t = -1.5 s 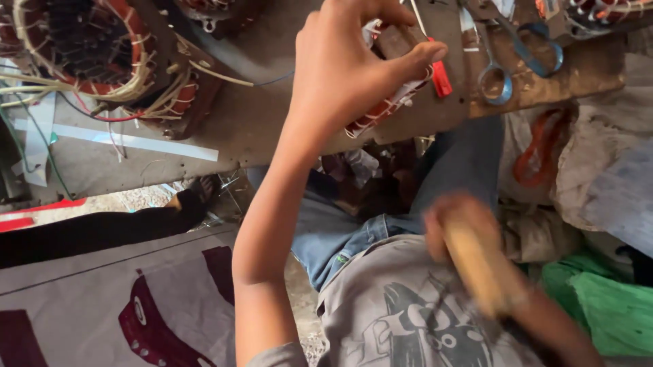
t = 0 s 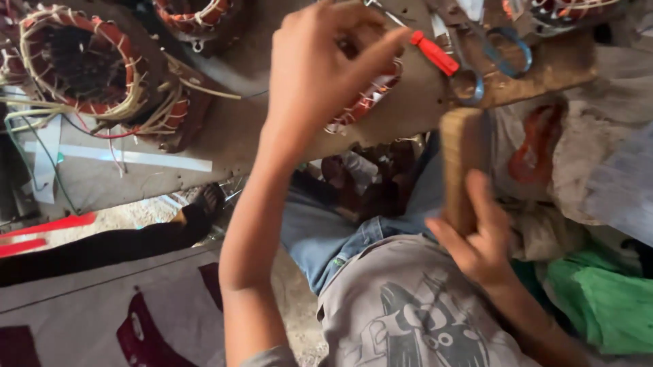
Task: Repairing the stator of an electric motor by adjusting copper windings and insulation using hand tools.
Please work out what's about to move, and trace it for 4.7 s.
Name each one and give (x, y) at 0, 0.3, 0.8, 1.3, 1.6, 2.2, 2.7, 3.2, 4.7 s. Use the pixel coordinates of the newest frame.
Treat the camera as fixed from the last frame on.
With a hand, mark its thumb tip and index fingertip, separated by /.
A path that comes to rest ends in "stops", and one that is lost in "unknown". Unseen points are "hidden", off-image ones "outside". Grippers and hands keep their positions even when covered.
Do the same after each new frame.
small stator with copper windings: (362, 71) (363, 66) (357, 68) (352, 69) (359, 68) (382, 66) (368, 58) (367, 61) (390, 31)
flat wooden stick: (462, 168) (376, 152) (494, 173) (397, 167) (396, 167) (457, 177) (577, 286) (558, 276) (511, 169)
left hand: (404, 25)/(381, 22) (396, 25)/(373, 12) (389, 21)/(365, 15) (381, 22)/(357, 20) (387, 24)/(359, 21) (421, 23)/(385, 5) (405, 15)/(376, 4) (389, 36)/(378, 13) (387, 45)/(344, 3)
right hand: (440, 222)/(473, 173) (388, 202)/(398, 161) (421, 202)/(427, 159) (401, 193)/(395, 153) (417, 197)/(405, 152) (441, 227)/(475, 187) (449, 263)/(449, 238) (416, 208)/(420, 201) (482, 212)/(525, 164)

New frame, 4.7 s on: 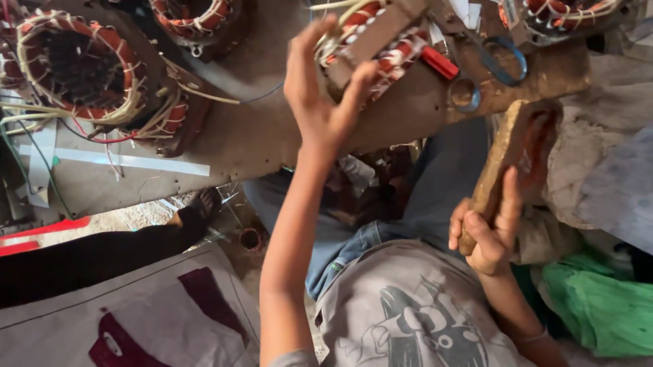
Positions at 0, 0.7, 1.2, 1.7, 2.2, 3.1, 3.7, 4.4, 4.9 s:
small stator with copper windings: (372, 46) (362, 72) (362, 71) (369, 67) (367, 66) (345, 68) (332, 69) (374, 65) (381, 63)
flat wooden stick: (497, 173) (455, 193) (441, 167) (402, 143) (379, 172) (478, 162) (480, 155) (569, 312) (402, 144)
left hand: (370, 59)/(328, 20) (392, 41)/(359, 14) (394, 43)/(357, 19) (410, 41)/(366, 7) (407, 43)/(361, 11) unknown
right hand: (471, 216)/(511, 168) (402, 213)/(405, 178) (387, 212)/(386, 170) (408, 199)/(415, 154) (394, 216)/(397, 165) (456, 208)/(489, 164) (458, 201)/(491, 157) (466, 263)/(475, 226) (408, 198)/(417, 154)

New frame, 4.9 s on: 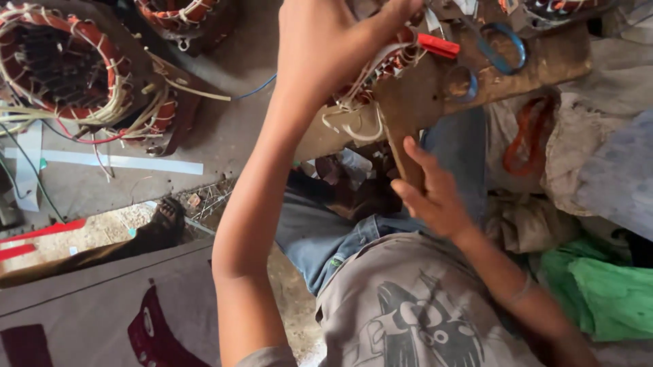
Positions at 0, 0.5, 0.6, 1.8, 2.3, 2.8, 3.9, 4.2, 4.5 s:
small stator with copper windings: (375, 53) (377, 57) (377, 57) (411, 27) (347, 66) (347, 58) (355, 53) (357, 51) (376, 32)
flat wooden stick: (400, 138) (523, 188) (410, 153) (476, 157) (467, 162) (552, 248) (397, 154) (397, 167) (477, 161)
right hand: (406, 192)/(415, 147) (430, 214)/(437, 193) (413, 205)/(420, 171) (452, 203)/(478, 158) (450, 219)/(474, 177) (405, 206)/(407, 167) (397, 199)/(404, 148) (404, 208)/(401, 153) (462, 205)/(487, 156)

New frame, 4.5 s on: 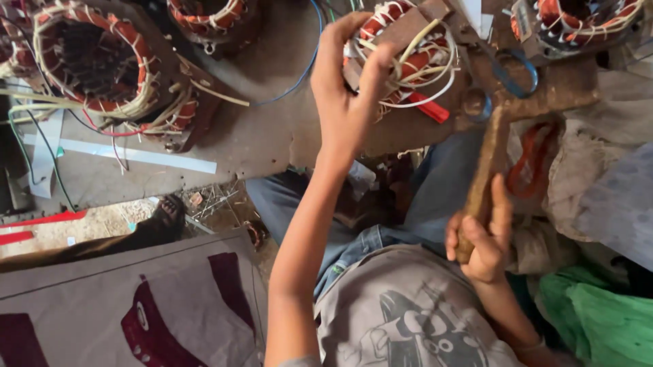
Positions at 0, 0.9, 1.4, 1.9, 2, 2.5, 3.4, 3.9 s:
small stator with copper windings: (400, 51) (364, 219) (370, 286) (369, 88) (365, 81) (375, 72) (374, 76) (391, 71)
flat wooden stick: (485, 178) (451, 155) (404, 37) (454, 149) (445, 153) (549, 309) (536, 314) (409, 164)
left hand: (388, 43)/(365, 25) (351, 274)/(329, 184) (294, 350)/(341, 271) (388, 49)/(357, 41) (403, 30)/(358, 31) (428, 27)/(373, 23) (423, 22)/(384, 10) (463, 36)/(408, 20)
right hand: (468, 221)/(495, 175) (443, 213)/(453, 163) (402, 97)/(400, 42) (445, 190)/(453, 140) (434, 198)/(439, 151) (426, 226)/(432, 179) (415, 223)/(413, 180) (412, 211)/(413, 170)

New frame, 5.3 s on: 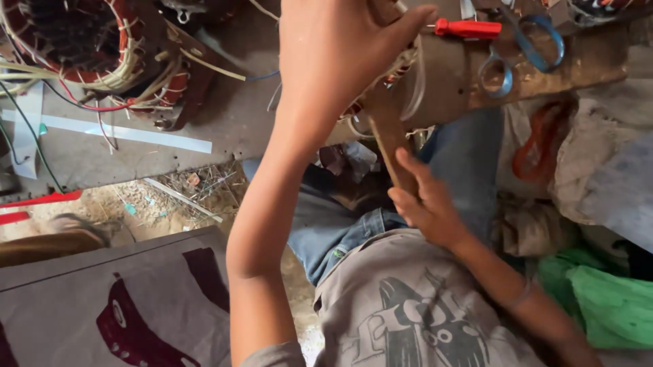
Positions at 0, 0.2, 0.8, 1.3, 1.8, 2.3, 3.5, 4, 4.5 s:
small stator with copper windings: (377, 56) (381, 54) (371, 58) (358, 72) (348, 65) (341, 29) (422, 122) (389, 111) (443, 37)
flat wooden stick: (393, 143) (540, 229) (457, 163) (492, 19) outside outside outside outside hidden
red-handled screwdriver: (451, 29) (451, 29) (451, 29) (451, 29) (468, 31) (541, 159) outside hidden hidden
left hand: (435, 9)/(389, 18) (437, 9)/(391, 29) outside/(363, 3) (401, 56)/(363, 5) (354, 49)/(312, 21) (324, 26)/outside (331, 61)/(343, 55) (316, 75)/(316, 59) (452, 9)/outside
right hand: (395, 196)/(399, 153) (466, 264)/(450, 236) (445, 227)/(471, 184) (493, 37)/outside (455, 45)/(466, 30) (517, 165)/(519, 162) (570, 7)/(527, 8) outside unknown

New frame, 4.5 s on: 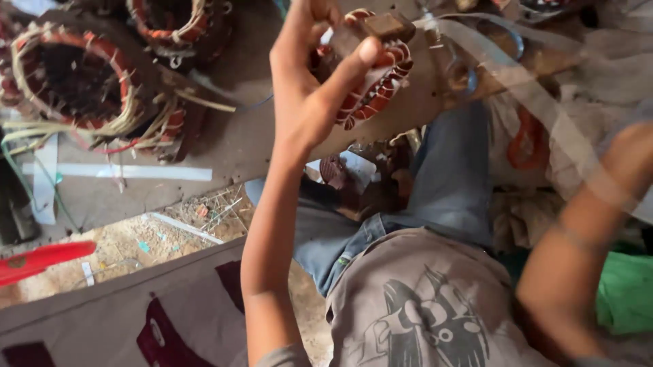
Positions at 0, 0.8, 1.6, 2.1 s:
small stator with copper windings: (364, 66) (360, 91) stops
red-handled screwdriver: hidden (437, 180) (378, 149) (382, 146)
left hand: (364, 43)/(335, 31) (350, 108)/(323, 77) (380, 83)/(336, 65) (373, 95)/(348, 52)

